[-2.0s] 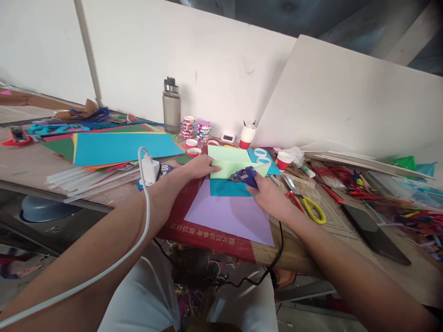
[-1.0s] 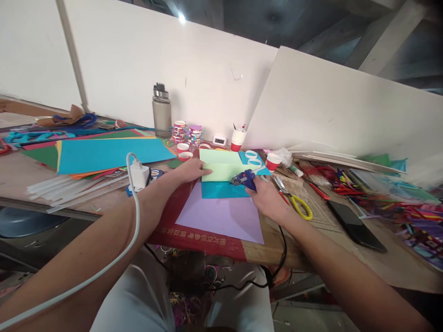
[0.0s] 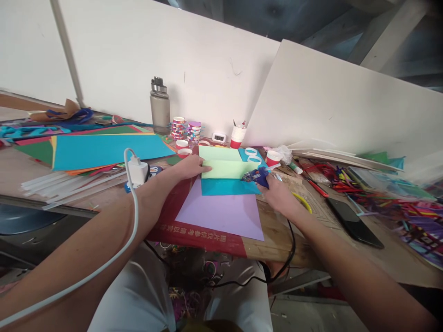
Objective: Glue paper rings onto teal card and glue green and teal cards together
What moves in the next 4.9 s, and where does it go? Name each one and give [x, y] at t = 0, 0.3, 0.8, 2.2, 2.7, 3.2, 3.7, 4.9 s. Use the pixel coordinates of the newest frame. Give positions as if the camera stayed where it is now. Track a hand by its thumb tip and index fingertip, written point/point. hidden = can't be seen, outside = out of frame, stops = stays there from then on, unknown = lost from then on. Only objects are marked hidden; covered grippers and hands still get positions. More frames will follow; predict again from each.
blue hot glue gun: [259, 175] [270, 177] [270, 176] [244, 176] [232, 176] [255, 175] [249, 175] [233, 175]
right hand: [259, 184]/[262, 182] [273, 186]/[273, 183] [271, 184]/[270, 180] [247, 187]/[248, 185] [238, 186]/[239, 183] [257, 184]/[260, 182] [253, 184]/[256, 182] [239, 186]/[241, 182]

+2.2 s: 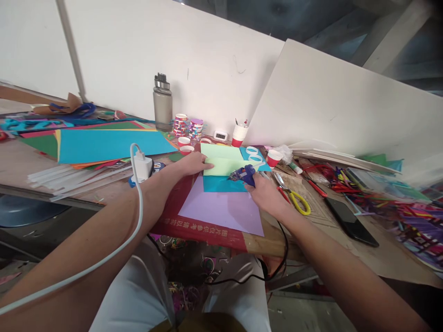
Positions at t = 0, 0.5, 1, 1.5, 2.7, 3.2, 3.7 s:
blue hot glue gun: [245, 173] [233, 173] [256, 173] [250, 173] [233, 172] [223, 174] [220, 174]
right hand: [247, 184]/[249, 183] [238, 184]/[239, 181] [257, 181]/[261, 180] [253, 182]/[256, 180] [240, 183]/[241, 180] [231, 184]/[232, 181] [228, 184]/[230, 181]

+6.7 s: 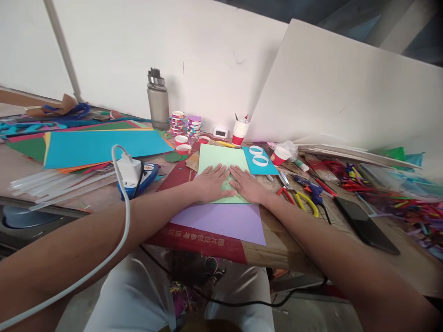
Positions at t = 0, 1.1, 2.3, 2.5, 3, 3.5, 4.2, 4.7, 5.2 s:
left hand: [237, 193]/[231, 173] [235, 180]/[229, 164] [236, 193]/[228, 167] [236, 192]/[228, 168] [235, 196]/[230, 170] [235, 190]/[235, 173] [236, 195]/[239, 185] [231, 196]/[229, 191] [230, 187]/[225, 187]
right hand: [230, 183]/[230, 170] [222, 181]/[221, 165] [224, 182]/[226, 168] [226, 180]/[229, 168] [229, 185]/[230, 169] [238, 174]/[233, 167] [241, 201]/[234, 187] [248, 188]/[245, 193] [244, 182]/[244, 187]

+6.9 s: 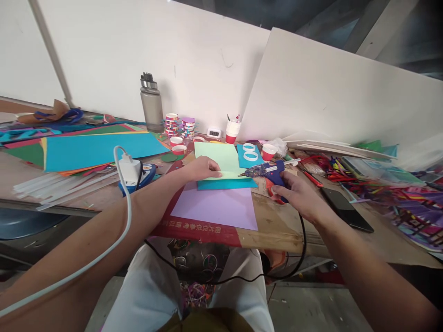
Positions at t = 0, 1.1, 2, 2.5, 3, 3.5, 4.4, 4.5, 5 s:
blue hot glue gun: [270, 172] [266, 175] [269, 176] [240, 176] [229, 176] [233, 176] [217, 176] [218, 178] [239, 178]
left hand: [221, 176]/[218, 178] [222, 174]/[220, 175] [221, 172]/[219, 173] [221, 174]/[220, 174] [210, 175]/[202, 177] stops
right hand: [271, 188]/[274, 185] [267, 187]/[267, 178] [269, 186]/[269, 177] [244, 189]/[245, 185] [232, 186]/[233, 185] [237, 186]/[239, 184] [224, 185]/[224, 186] [225, 187]/[225, 187] [243, 188]/[244, 188]

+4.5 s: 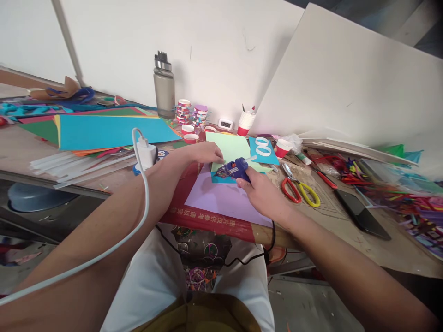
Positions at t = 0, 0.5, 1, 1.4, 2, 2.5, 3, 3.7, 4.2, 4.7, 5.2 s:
blue hot glue gun: [235, 169] [257, 171] [264, 170] [257, 172] [272, 171] [285, 170] [288, 172] [290, 174] [276, 173] [271, 172] [260, 170]
left hand: [222, 163]/[216, 167] [222, 164]/[215, 165] [221, 164]/[216, 167] [231, 169]/[223, 171] stops
right hand: [240, 179]/[239, 180] [258, 182]/[259, 182] [266, 180]/[265, 178] [259, 181]/[258, 181] [273, 180]/[274, 177] [286, 178]/[286, 175] [289, 179]/[289, 177] [291, 182]/[291, 183] [276, 181]/[276, 180] [273, 180]/[272, 180] [264, 180]/[263, 181]

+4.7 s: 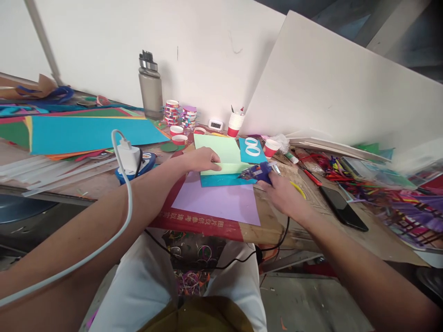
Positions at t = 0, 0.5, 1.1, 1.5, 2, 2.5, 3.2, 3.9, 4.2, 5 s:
blue hot glue gun: [259, 172] [248, 171] [237, 171] [237, 171] [236, 172] [253, 171] [267, 171] [311, 169] [300, 175] [303, 179]
left hand: [220, 169]/[211, 171] [219, 169]/[209, 169] [222, 167]/[209, 170] [222, 166]/[210, 170] [223, 165]/[211, 170] [222, 166]/[209, 168] [223, 169]/[216, 172] [228, 179]/[229, 169] [221, 184]/[227, 169] [230, 186]/[224, 162]
right hand: [261, 180]/[260, 180] [251, 180]/[251, 181] [241, 180]/[242, 181] [240, 181]/[242, 181] [238, 183]/[240, 182] [254, 179]/[255, 182] [266, 179]/[266, 184] [302, 168]/[305, 174] [299, 169]/[302, 173] [224, 170]/[224, 161]

